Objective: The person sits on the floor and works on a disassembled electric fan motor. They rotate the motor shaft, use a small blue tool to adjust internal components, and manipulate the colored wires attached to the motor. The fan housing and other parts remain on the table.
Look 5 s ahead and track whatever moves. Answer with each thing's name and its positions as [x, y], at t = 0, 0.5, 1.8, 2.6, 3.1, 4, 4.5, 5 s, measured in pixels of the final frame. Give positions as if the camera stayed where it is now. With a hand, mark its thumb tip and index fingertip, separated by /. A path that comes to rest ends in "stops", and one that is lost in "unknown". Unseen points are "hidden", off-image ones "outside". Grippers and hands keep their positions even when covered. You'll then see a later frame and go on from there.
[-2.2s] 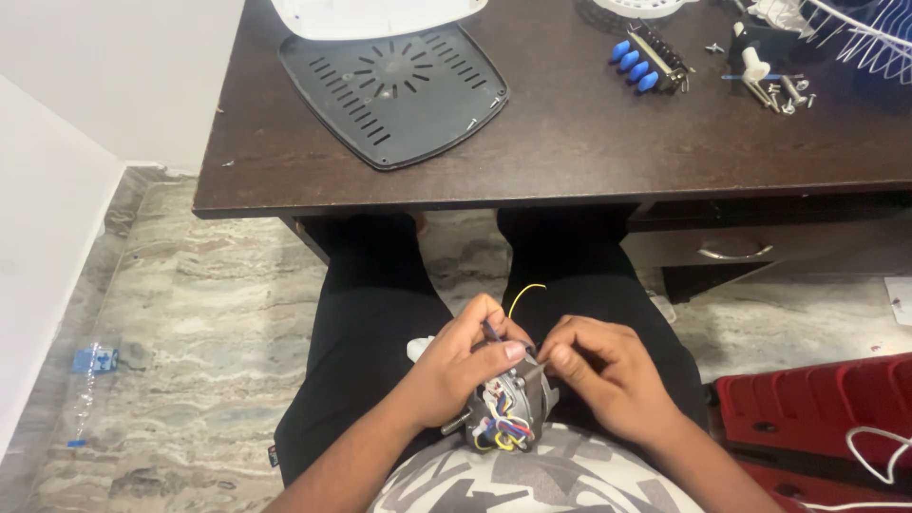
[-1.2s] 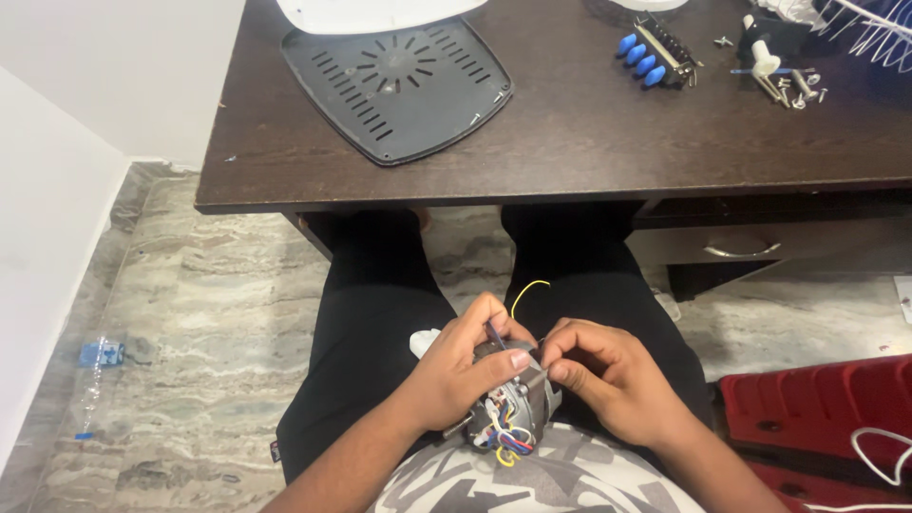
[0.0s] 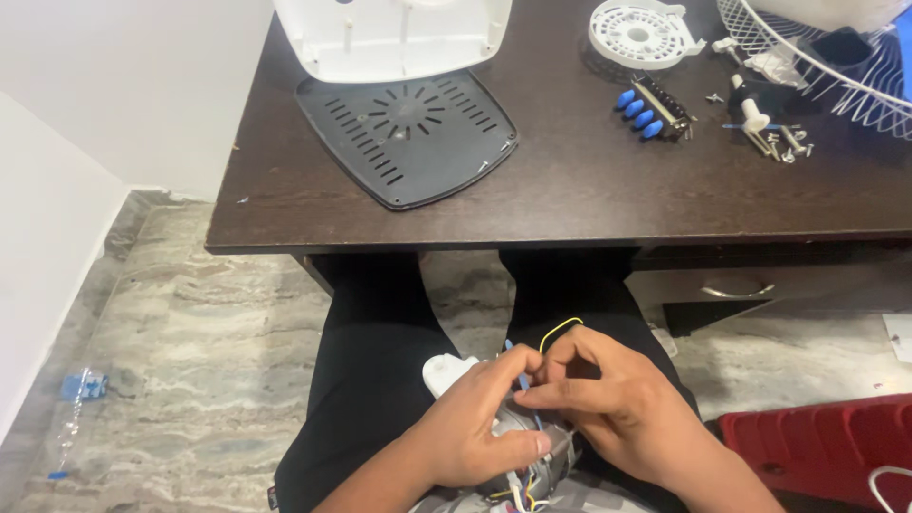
metal fan motor with white bracket and wires: [530, 435] [530, 421] [564, 364] [487, 360] [499, 353] [487, 355] [470, 360] [463, 363]
small blue screwdriver: [523, 382] hidden hidden [565, 374] [559, 373] [551, 391] [535, 402] [520, 413]
left hand: [542, 445]/[543, 384] [545, 425]/[544, 342] [535, 370]/[539, 335] [484, 336]/[497, 336] [501, 344]/[500, 335] [501, 354]/[496, 337] [491, 360]/[480, 341] [488, 364]/[468, 339]
right hand: [552, 413]/[515, 398] [613, 353]/[607, 351] [538, 414]/[589, 324] [573, 369]/[551, 341] [576, 369]/[568, 344] [570, 396]/[568, 368] [564, 443]/[527, 397] [532, 419]/[520, 406]

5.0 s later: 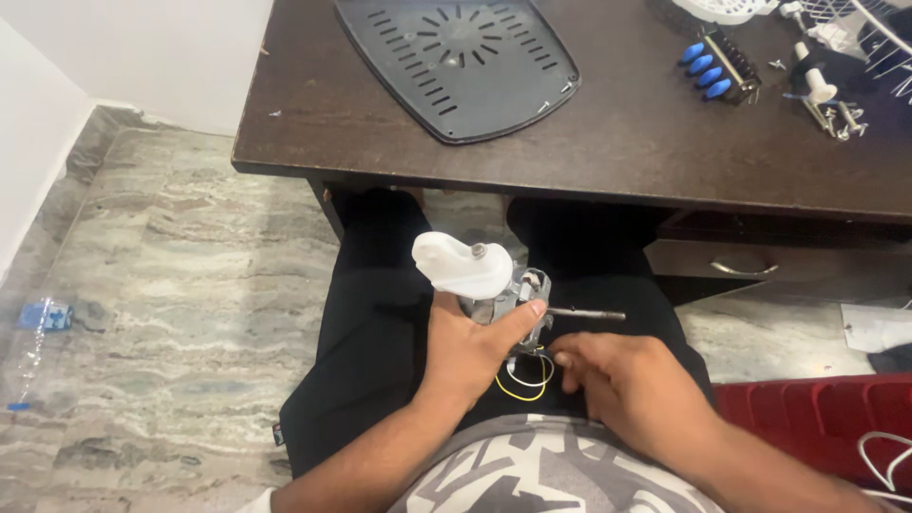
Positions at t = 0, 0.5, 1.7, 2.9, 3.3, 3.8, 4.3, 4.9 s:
metal fan motor with white bracket and wires: [510, 305] [510, 306] [762, 78] [707, 60] [702, 54] [697, 63] [702, 68] [709, 56]
small blue screwdriver: [559, 360] [540, 369] hidden hidden [756, 132] [771, 150] [741, 154] [710, 145]
left hand: [539, 307]/[516, 281] [540, 305]/[521, 291] [804, 13]/[734, 44] [775, 21]/[727, 18] [738, 30]/outside [727, 30]/outside [743, 43]/outside [759, 38]/outside
right hand: [570, 367]/[555, 353] [548, 370]/[536, 364] [712, 154]/[816, 64] [679, 136]/[754, 76] [743, 128]/[763, 79] [746, 143]/[731, 123] [719, 153]/[712, 141] [727, 161]/[718, 142]

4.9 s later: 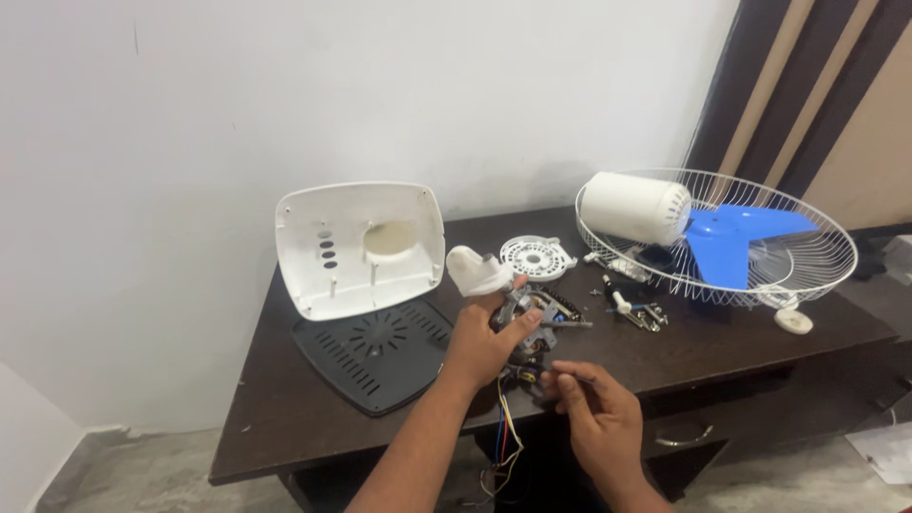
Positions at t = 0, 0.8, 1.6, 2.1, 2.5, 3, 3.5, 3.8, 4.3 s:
metal fan motor with white bracket and wires: [519, 325] [523, 337] [528, 334] [528, 326] [531, 327] [535, 327] [539, 330] stops
small blue screwdriver: [550, 370] [558, 381] [577, 366] [572, 366] [568, 366] [564, 365] [567, 374] [566, 378] [577, 381]
left hand: [536, 314]/[523, 279] [543, 326]/[528, 288] [548, 325]/[530, 292] [540, 309]/[526, 292] [541, 304]/[528, 291] [548, 310]/[531, 292] [554, 318]/[536, 301] [554, 318]/[535, 300] [559, 322]/[534, 312]
right hand: [564, 379]/[555, 367] [566, 377]/[556, 370] [570, 374]/[582, 348] [575, 381]/[570, 365] [583, 373]/[570, 359] [591, 369]/[579, 367] [589, 382]/[581, 367] [586, 382]/[579, 375] [593, 391]/[585, 382]

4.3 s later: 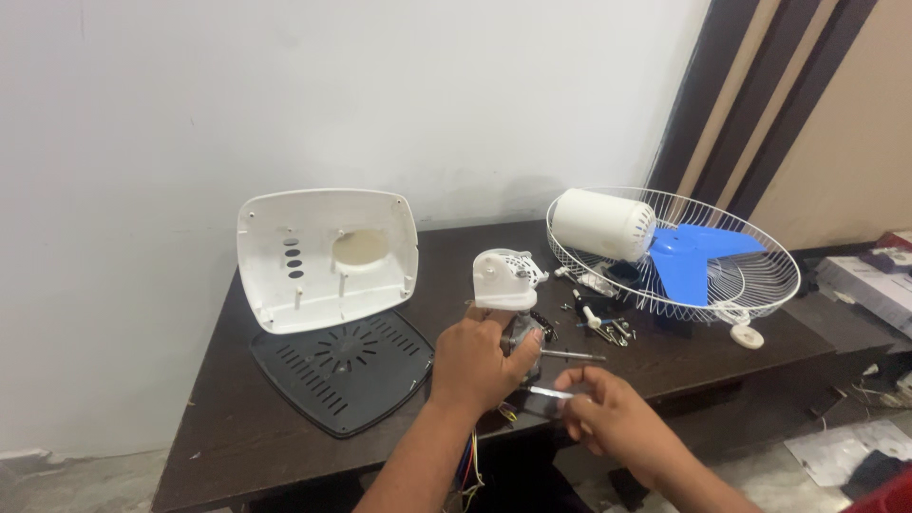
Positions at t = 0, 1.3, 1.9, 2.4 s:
left hand: [536, 335]/[510, 325] [538, 336]/[512, 322] [534, 336]/[499, 342] [532, 335]/[511, 315]

